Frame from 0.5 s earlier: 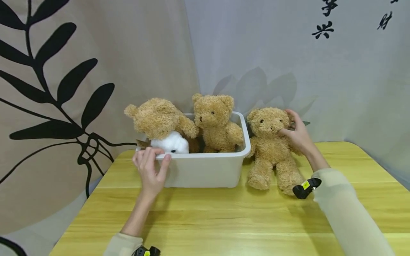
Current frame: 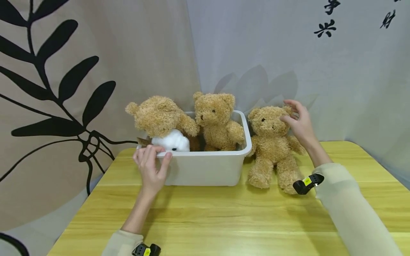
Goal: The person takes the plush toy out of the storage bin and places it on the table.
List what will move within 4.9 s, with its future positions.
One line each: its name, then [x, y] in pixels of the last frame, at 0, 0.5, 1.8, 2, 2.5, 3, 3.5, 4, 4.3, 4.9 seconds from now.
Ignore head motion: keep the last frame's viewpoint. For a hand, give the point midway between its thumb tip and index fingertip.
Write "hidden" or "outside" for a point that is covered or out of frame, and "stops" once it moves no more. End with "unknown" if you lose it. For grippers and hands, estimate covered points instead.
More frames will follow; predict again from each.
tan teddy bear: [217, 122] [217, 122] [216, 124] [217, 127] [217, 127] [217, 127] [219, 119] [226, 100] [238, 85] [267, 65]
right hand: [279, 108] [266, 99] [211, 102] [210, 107] [208, 117] [214, 114] [218, 100] [228, 78] [243, 64] [283, 38]

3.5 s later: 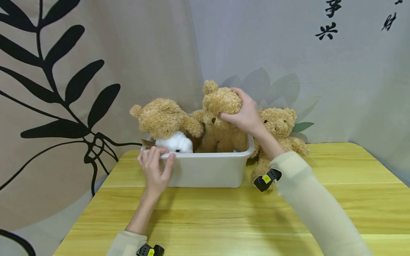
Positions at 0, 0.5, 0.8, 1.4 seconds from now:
tan teddy bear: [222, 121] [229, 101] [240, 87] [269, 67]
right hand: [221, 102] [231, 80] [245, 67] [285, 41]

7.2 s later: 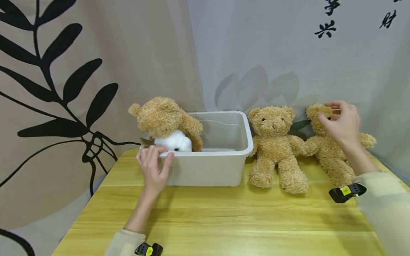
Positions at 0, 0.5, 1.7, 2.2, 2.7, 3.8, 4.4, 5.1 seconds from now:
tan teddy bear: [165, 119] [165, 119] [165, 119] [165, 119] [159, 120] [167, 119] [182, 99] [222, 74]
right hand: [319, 109] [287, 106] [209, 113] [182, 113] [159, 114] [166, 114] [184, 87] [233, 56]

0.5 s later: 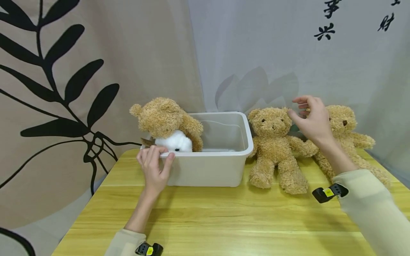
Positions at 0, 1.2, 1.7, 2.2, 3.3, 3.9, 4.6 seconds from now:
tan teddy bear: [166, 119] [166, 119] [166, 119] [160, 120] [168, 119] [183, 100] [222, 75]
right hand: [287, 107] [209, 114] [183, 114] [160, 114] [167, 114] [185, 88] [234, 58]

